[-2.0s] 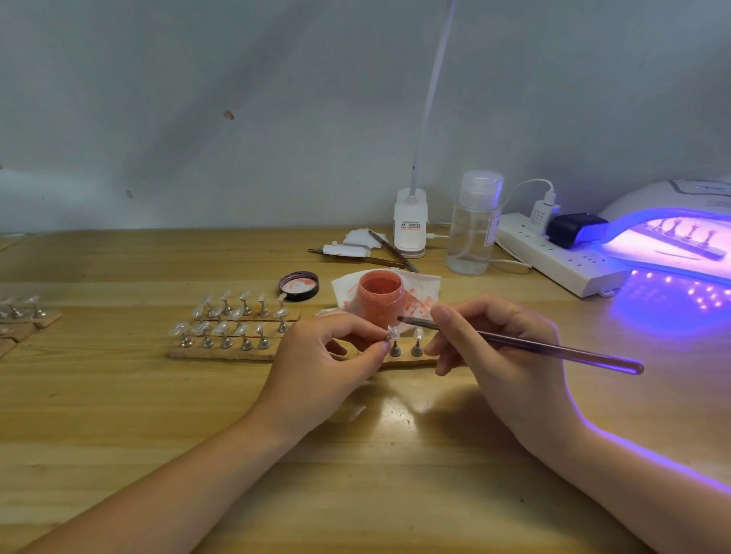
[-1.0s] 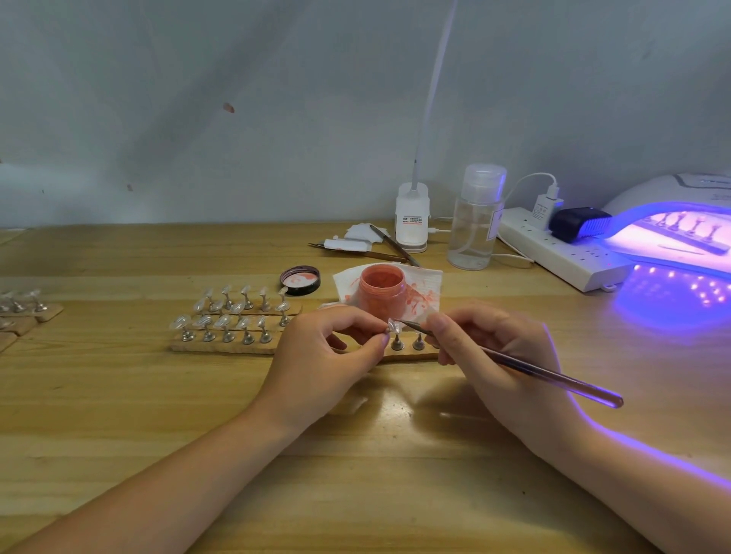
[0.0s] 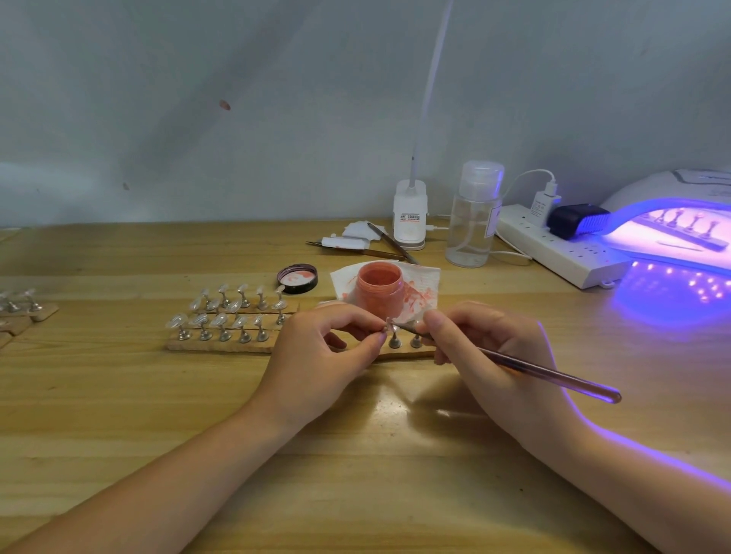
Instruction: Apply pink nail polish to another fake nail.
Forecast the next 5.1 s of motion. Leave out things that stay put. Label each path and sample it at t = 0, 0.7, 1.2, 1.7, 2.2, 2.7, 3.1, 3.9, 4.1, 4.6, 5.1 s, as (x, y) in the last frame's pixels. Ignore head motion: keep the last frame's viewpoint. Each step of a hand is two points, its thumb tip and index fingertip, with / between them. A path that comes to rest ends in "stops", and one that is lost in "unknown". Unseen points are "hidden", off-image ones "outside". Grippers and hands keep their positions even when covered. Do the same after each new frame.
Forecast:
long metallic nail brush: (507, 361) (505, 357) (520, 357) (523, 355) (512, 353) (507, 358) stops
right hand: (423, 316)/(414, 338) (432, 308)/(414, 327) (436, 301)/(422, 337) (450, 304)/(426, 340) (444, 300)/(422, 322) (429, 306)/(414, 334) (430, 313)/(411, 340) (415, 317)/(412, 344) (425, 314)/(416, 342) stops

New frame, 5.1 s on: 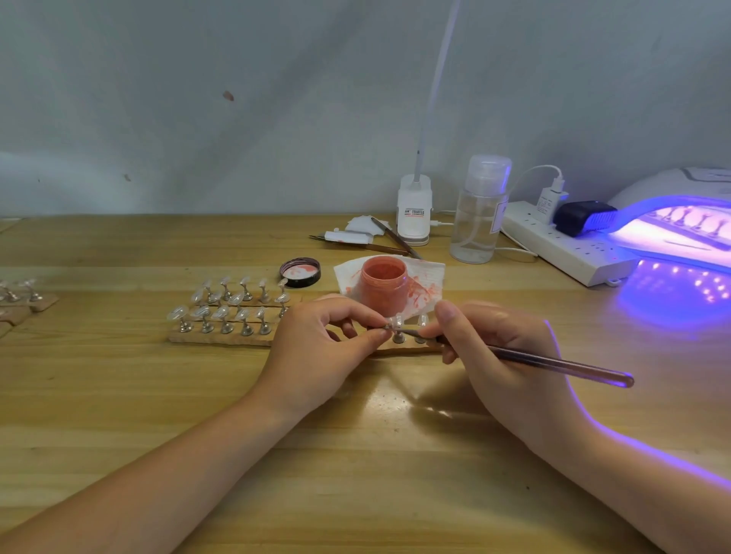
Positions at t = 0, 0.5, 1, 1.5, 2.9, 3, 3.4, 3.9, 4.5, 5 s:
long metallic nail brush: (514, 355) (528, 358) (530, 356) (523, 351) (535, 350) (529, 350) (519, 351) (522, 353) (533, 351) (531, 350)
right hand: (433, 305)/(421, 338) (453, 303)/(424, 339) (454, 300)/(425, 337) (453, 294)/(425, 326) (463, 288)/(437, 327) (450, 289)/(433, 323) (447, 296)/(421, 322) (447, 298)/(423, 327) (451, 291)/(432, 334) (456, 295)/(432, 332)

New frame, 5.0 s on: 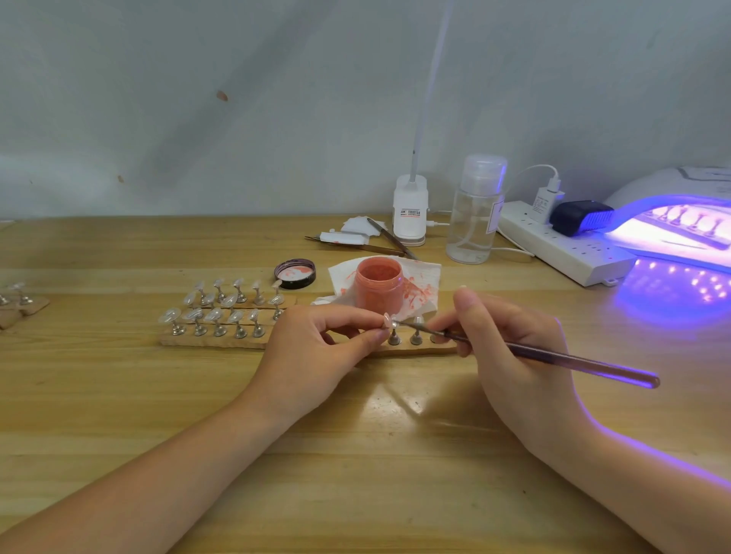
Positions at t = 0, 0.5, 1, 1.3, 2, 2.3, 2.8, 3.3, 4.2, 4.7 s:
long metallic nail brush: (527, 352) (515, 349) (517, 347) (526, 348) (516, 346) (513, 347) (511, 349) (518, 348) (524, 350) (535, 353)
right hand: (450, 296)/(426, 334) (446, 291)/(422, 320) (445, 291)/(419, 316) (459, 290)/(426, 333) (449, 292)/(417, 329) (443, 292)/(417, 324) (443, 293)/(417, 323) (449, 294)/(419, 330) (451, 294)/(421, 328) (476, 289)/(435, 326)

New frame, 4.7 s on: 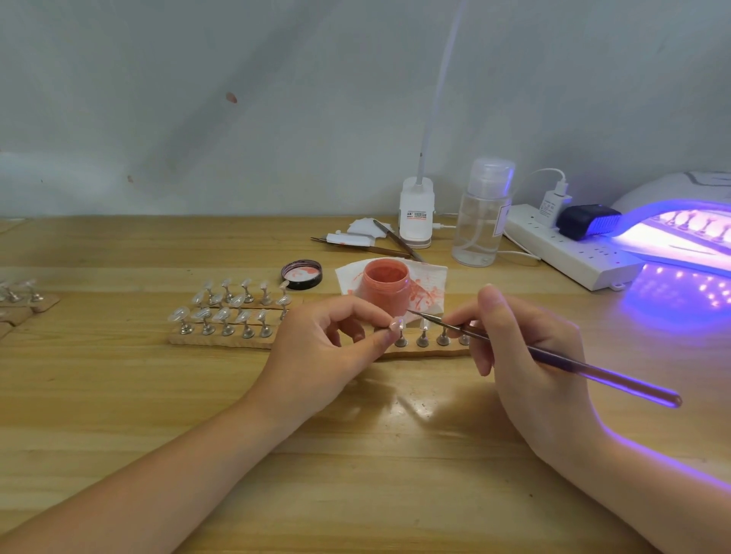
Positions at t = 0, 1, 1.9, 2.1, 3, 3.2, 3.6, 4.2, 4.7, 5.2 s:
long metallic nail brush: (544, 356) (529, 355) (548, 347) (546, 348) (540, 351) (541, 351) (539, 352) (553, 350) (560, 256) (436, 204)
fake nail on metal stand: (395, 328) (394, 328) (386, 327) (383, 327) (379, 332) stops
fake nail on metal stand: (401, 337) (401, 337) (401, 337) (401, 337) (401, 337) (401, 337) (402, 330) (400, 325) (385, 293) (374, 290)
left hand: (407, 333)/(401, 330) (397, 335)/(396, 333) (397, 331)/(389, 326) (396, 332)/(386, 325) (400, 339)/(382, 337) (419, 351)/(401, 326) (409, 339)/(407, 330) (403, 329)/(405, 329) (396, 306)/(399, 292) (390, 303)/(387, 293)
right hand: (485, 292)/(444, 328) (458, 298)/(428, 328) (501, 274)/(453, 296) (499, 276)/(448, 311) (486, 279)/(440, 321) (487, 283)/(440, 322) (482, 281)/(435, 321) (494, 282)/(456, 300) (528, 183)/(491, 262) (385, 186)/(409, 233)

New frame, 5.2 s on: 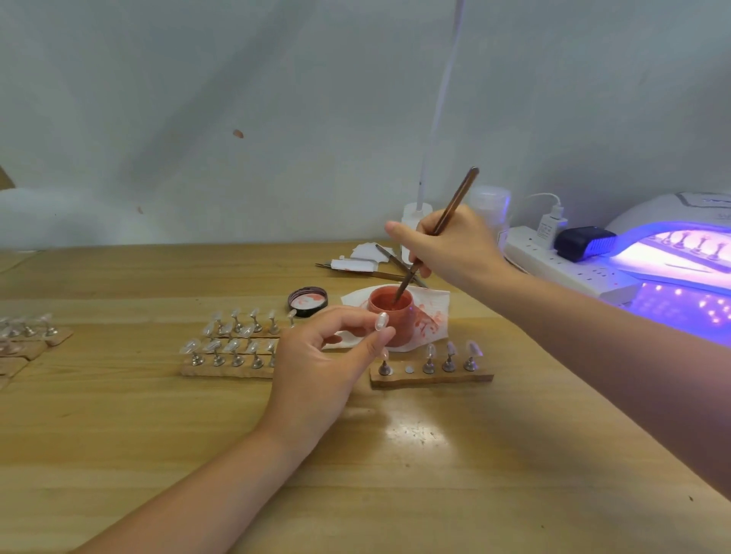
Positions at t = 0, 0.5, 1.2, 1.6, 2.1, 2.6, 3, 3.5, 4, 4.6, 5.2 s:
long metallic nail brush: (436, 234) (402, 250) (471, 241) (533, 259) (527, 351) (515, 359) (511, 360) (512, 361) (538, 365) (539, 355) (514, 351)
right hand: (387, 218)/(412, 262) (360, 251)/(404, 276) (435, 219)/(440, 255) (498, 196)/(486, 266) (462, 289)/(434, 318) (457, 297)/(421, 329) (451, 298)/(419, 332) (451, 299)/(419, 334) (476, 292)/(441, 334) (485, 286)/(437, 331) (457, 289)/(423, 328)

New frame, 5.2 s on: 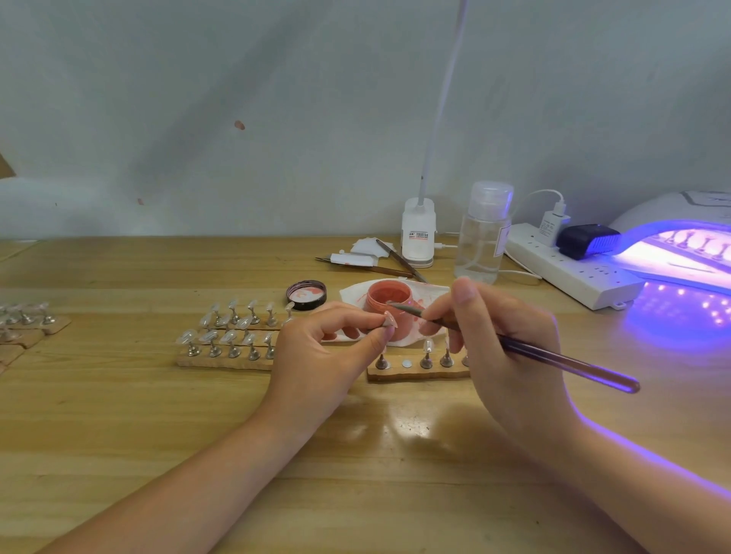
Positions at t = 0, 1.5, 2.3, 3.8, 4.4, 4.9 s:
long metallic nail brush: (513, 345) (511, 341) (530, 356) (533, 365) (542, 362) (493, 380)
left hand: (398, 331)/(399, 324) (399, 330)/(398, 323) (397, 328)/(389, 331) (391, 330)/(387, 331) stops
right hand: (456, 281)/(421, 321) (461, 278)/(419, 316) (481, 286)/(433, 328) (475, 293)/(430, 342) (457, 297)/(446, 341) (395, 342)/(407, 330)

